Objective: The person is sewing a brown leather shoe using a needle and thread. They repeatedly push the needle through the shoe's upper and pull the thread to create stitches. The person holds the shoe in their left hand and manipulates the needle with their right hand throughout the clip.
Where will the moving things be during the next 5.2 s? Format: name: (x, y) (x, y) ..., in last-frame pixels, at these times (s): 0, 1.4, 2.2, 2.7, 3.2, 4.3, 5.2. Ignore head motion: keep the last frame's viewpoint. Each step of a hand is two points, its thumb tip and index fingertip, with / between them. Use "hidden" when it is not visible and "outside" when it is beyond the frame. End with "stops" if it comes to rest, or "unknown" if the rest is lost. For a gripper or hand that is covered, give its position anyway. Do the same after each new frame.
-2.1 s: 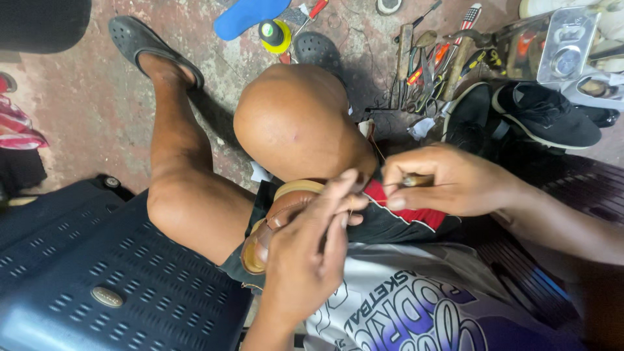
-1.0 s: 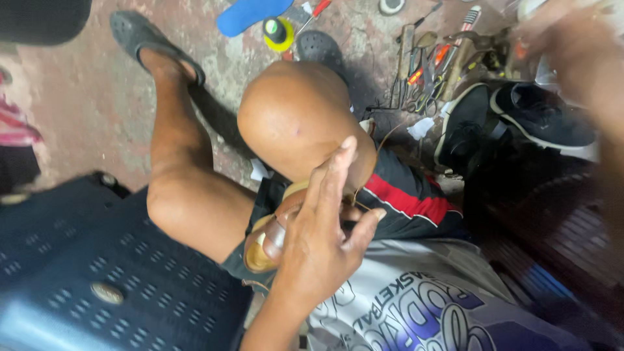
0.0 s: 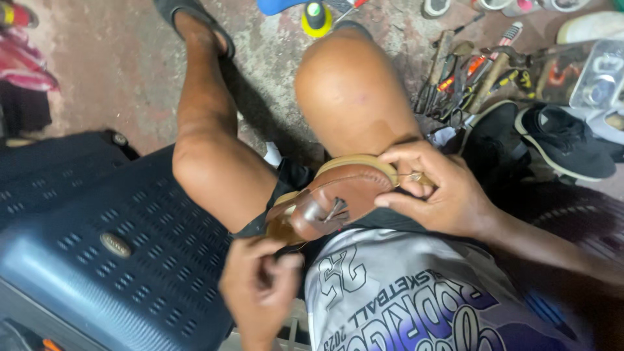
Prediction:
wooden-handled stitching awl: (420, 178) (422, 160) (422, 159) (418, 169) (401, 177) (383, 171) (375, 181)
tan sewing thread: (390, 177) (259, 263) (255, 248) (322, 212) (387, 177) hidden hidden
left hand: (293, 254)/(276, 242) (226, 290)/(236, 315) (317, 233)/(309, 221) (303, 232)/(297, 246) (298, 226)/(301, 236) (287, 244)/(286, 258) (320, 226)/(314, 209)
right hand: (383, 206)/(387, 162) (386, 184)/(396, 144) (387, 182)/(395, 144) (381, 196)/(385, 140) (377, 217)/(376, 137) (355, 199)/(354, 151) (351, 197)/(356, 160)

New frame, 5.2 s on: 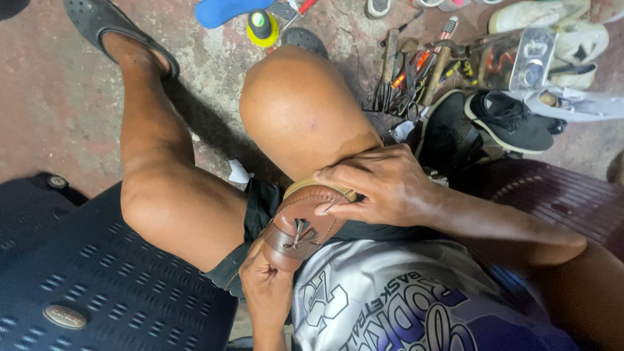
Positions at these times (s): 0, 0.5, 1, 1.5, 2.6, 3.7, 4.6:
brown leather tassel loafer: (304, 222) (303, 223) (305, 226) (308, 223) (296, 241) (301, 227) (301, 226)
wooden-handled stitching awl: (346, 195) (341, 197) (379, 165) (368, 132) hidden (377, 194) hidden
tan sewing thread: hidden hidden hidden (341, 168) (352, 183) (374, 161) (372, 137)
left hand: (296, 245)/(288, 227) (299, 248)/(294, 239) (297, 244)/(292, 237) (272, 269)/(293, 230) (219, 265)/(301, 209) (251, 260)/(297, 211) (239, 258)/(302, 213)
right hand: (324, 214)/(324, 175) (327, 220)/(323, 176) (375, 160)/(379, 180) (365, 144)/(373, 164) (377, 226)/(354, 214) (398, 219)/(364, 192) (375, 192)/(350, 192)

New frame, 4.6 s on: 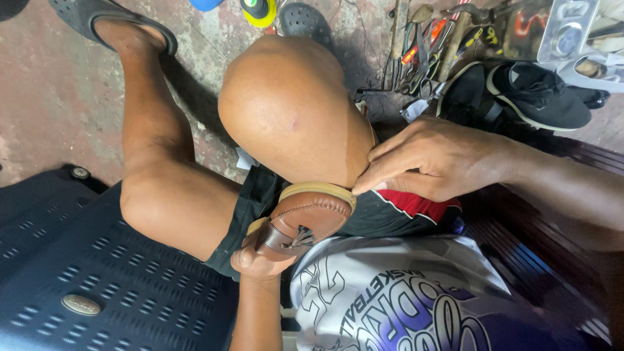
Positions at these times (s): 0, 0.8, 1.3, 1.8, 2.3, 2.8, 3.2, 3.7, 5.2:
brown leather tassel loafer: (304, 222) (308, 227) (307, 227) (308, 228) (309, 225) (306, 222) (300, 230) (298, 224) (315, 208)
wooden-handled stitching awl: hidden hidden hidden hidden hidden hidden (358, 203) (384, 176) (426, 173)
tan sewing thread: (371, 132) (377, 134) (379, 144) (382, 153) (383, 150) (316, 231) (279, 276) (271, 285) (242, 291)
left hand: (242, 256)/(306, 207) (235, 245)/(292, 218) (239, 248)/(296, 212) (241, 247)/(303, 217) (261, 256)/(306, 214) (260, 245)/(303, 210) (239, 288)/(259, 287) (252, 317)/(242, 316) (291, 245)/(298, 233)
right hand: (375, 191)/(349, 191) (382, 195)/(357, 196) (379, 193)/(357, 198) (393, 196)/(357, 202) (388, 204)/(364, 195) (367, 207)/(349, 189) (366, 202)/(362, 197) (371, 193)/(367, 183) (405, 180)/(392, 171)

